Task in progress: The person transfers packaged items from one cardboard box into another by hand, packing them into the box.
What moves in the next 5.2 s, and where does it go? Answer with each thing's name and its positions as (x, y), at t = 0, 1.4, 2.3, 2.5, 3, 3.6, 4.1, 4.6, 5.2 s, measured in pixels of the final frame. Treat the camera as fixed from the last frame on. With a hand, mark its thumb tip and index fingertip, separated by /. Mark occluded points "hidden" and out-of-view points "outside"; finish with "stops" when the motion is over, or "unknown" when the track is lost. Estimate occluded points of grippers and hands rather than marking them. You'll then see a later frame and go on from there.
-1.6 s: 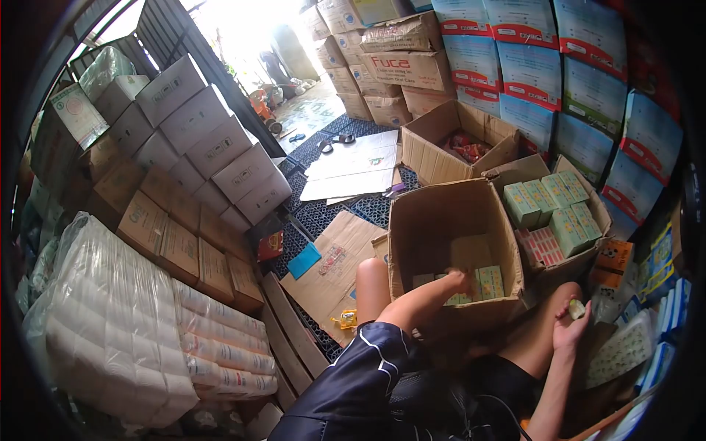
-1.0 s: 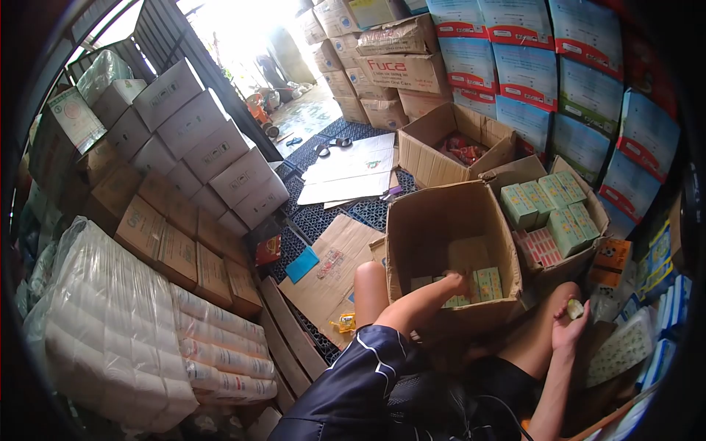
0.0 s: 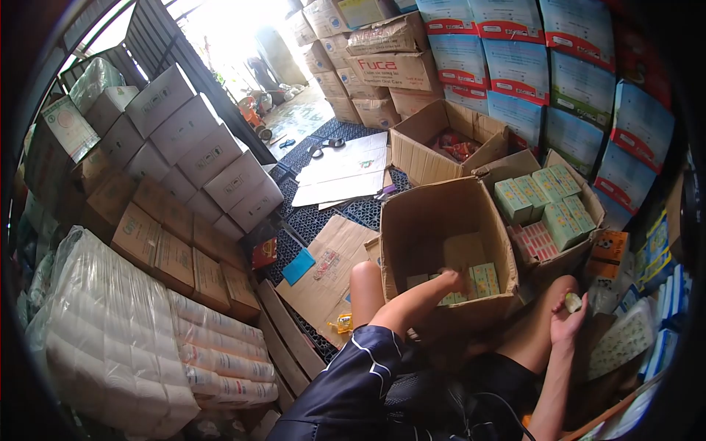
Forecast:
green pack of small boxes: (563, 226) (563, 226) (558, 225) (533, 216) (469, 238) (551, 189) (590, 197) (595, 206) (589, 200)
left hand: (468, 297)/(466, 263) (500, 215)/(494, 212) (561, 238)/(569, 189) (538, 234)/(539, 183) (473, 251)/(475, 213) (561, 204)/(549, 161) (598, 208)/(589, 175) (601, 215)/(592, 184) (531, 258)/(522, 235)

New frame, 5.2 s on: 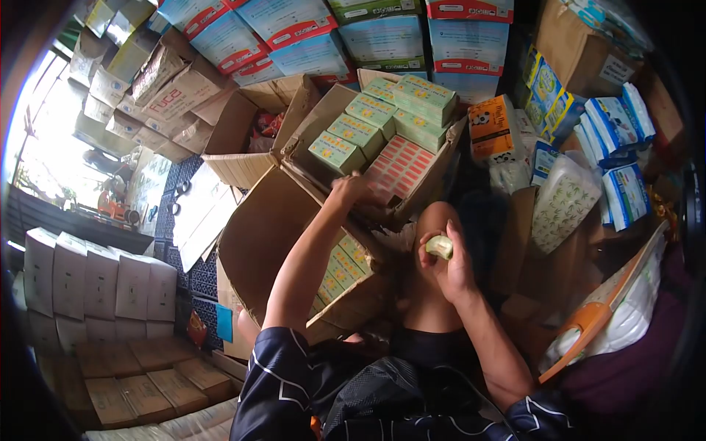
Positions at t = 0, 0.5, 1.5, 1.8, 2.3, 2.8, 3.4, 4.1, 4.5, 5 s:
pink pack of small boxes: (375, 192) (373, 192) (291, 240) (309, 220) (332, 219) (331, 225) stops
pink pack of small boxes: (392, 175) (392, 175) (392, 175) (392, 175) (392, 175) (392, 175) (392, 175) (395, 176) (385, 183) (301, 205)
left hand: (386, 206)/(365, 184) (373, 201)/(361, 172) (290, 253)/(282, 208) (320, 240)/(298, 201) (338, 235)/(339, 202) (340, 228)/(337, 215) (394, 181)/(385, 168) (406, 195)/(384, 156) (390, 196)/(382, 156) (303, 232)/(287, 177)
right hand: (453, 222)/(432, 235) (462, 221)/(435, 239) (458, 222)/(436, 234) (454, 224)/(432, 239) (451, 224)/(428, 239) (454, 226)/(431, 242) (456, 226)/(431, 245) (453, 227)/(424, 249) (455, 226)/(429, 242) (455, 223)/(432, 234)

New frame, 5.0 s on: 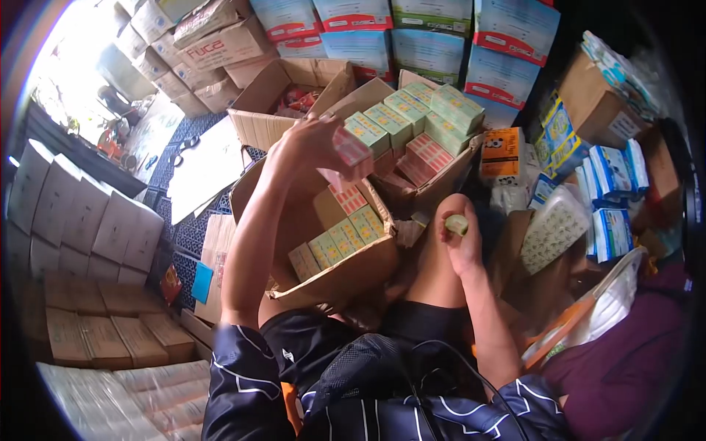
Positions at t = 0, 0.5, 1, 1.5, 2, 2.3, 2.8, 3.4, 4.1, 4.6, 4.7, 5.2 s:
pink pack of small boxes: (347, 158) (323, 208) (326, 206) stops
pink pack of small boxes: (430, 153) (430, 153) (430, 153) (430, 153) (430, 153) (430, 153) (435, 156) (360, 154) (312, 218) stops
left hand: (347, 178)/(342, 130) (320, 223)/(324, 179) (331, 208)/(344, 186) (335, 211)/(319, 197) (324, 201)/(319, 197) (408, 154)/(400, 152) (446, 169)/(428, 136) (358, 169)/(346, 123) (321, 228)/(321, 212) (327, 187)/(324, 186) (355, 163)/(354, 164) (416, 177)/(411, 174)

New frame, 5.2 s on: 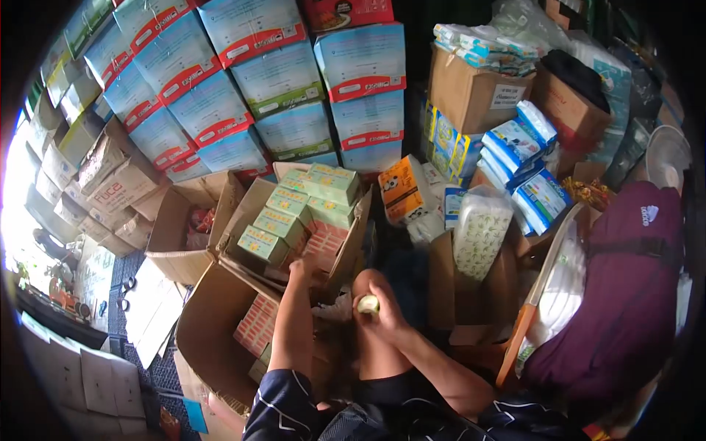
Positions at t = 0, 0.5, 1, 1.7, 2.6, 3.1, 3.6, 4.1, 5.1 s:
green pack of small boxes: (263, 245) (263, 245) (271, 246) (307, 262) (305, 268) stops
green pack of small boxes: (279, 226) (279, 226) (281, 224) (322, 237) (318, 248) stops
pink pack of small boxes: hidden hidden hidden (266, 253) (273, 251) (207, 285) (238, 352) (236, 358) (242, 351)
left hand: (323, 264)/(318, 263) (289, 236)/(269, 215) (291, 242)/(263, 213) (331, 258)/(308, 226) (281, 253)/(263, 231) (221, 302)/(200, 258) (244, 349)/(236, 331) (248, 356)/(242, 338) (245, 338)/(250, 339)
right hand: (376, 283)/(358, 305) (369, 284)/(353, 306) (371, 281)/(355, 303) (367, 283)/(351, 306) (370, 282)/(355, 304) (366, 284)/(353, 304) (362, 289)/(351, 311) (362, 290)/(350, 311) (366, 285)/(355, 306)

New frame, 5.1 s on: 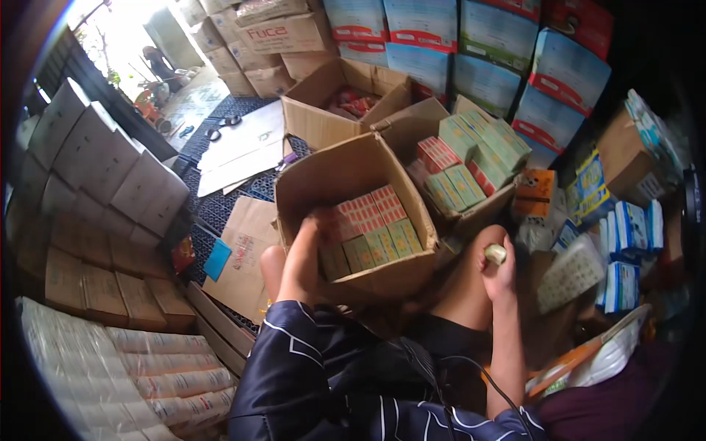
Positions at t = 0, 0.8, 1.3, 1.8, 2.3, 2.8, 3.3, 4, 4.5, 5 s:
left hand: (340, 217)/(342, 222) (368, 214)/(358, 218) (395, 190)/(389, 179) (394, 221)/(389, 207) (379, 247)/(372, 230) (384, 253)/(377, 233) (407, 249)/(400, 227) (409, 226)/(393, 188) (527, 147)/(509, 101) (524, 162)/(517, 116)

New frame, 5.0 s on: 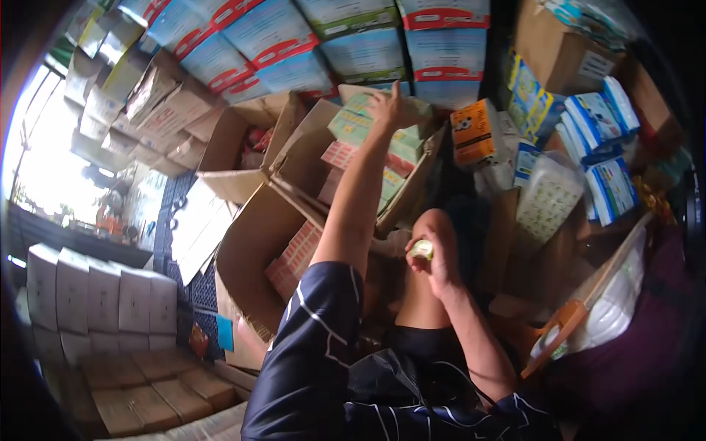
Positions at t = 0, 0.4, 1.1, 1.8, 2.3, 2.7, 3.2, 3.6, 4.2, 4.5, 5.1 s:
pale green piece of fruit: (421, 250) (412, 257) (448, 242) (424, 251) (436, 243) (432, 245) (423, 249) stops
green pack of small boxes: (410, 115) (354, 159) (342, 264) stops
green pack of small boxes: (383, 198) (383, 198) (383, 198) (383, 198) (370, 198) (317, 195) (317, 281) (326, 276) (321, 279) (324, 278) (332, 270)
left hand: (426, 125)/(395, 79) (351, 181)/(336, 121) (350, 280)/(335, 240) (330, 243)/(318, 227) (383, 210)/(363, 163) (322, 217)/(314, 155) (322, 297)/(313, 245) (350, 289)/(335, 244) (343, 278)/(310, 246) (332, 277)/(307, 263) (332, 273)/(327, 245)
right hand: (431, 228)/(413, 248) (420, 231)/(405, 253) (460, 219)/(440, 236) (436, 227)/(417, 248) (449, 219)/(427, 240) (444, 220)/(425, 238) (433, 224)/(416, 244) stops

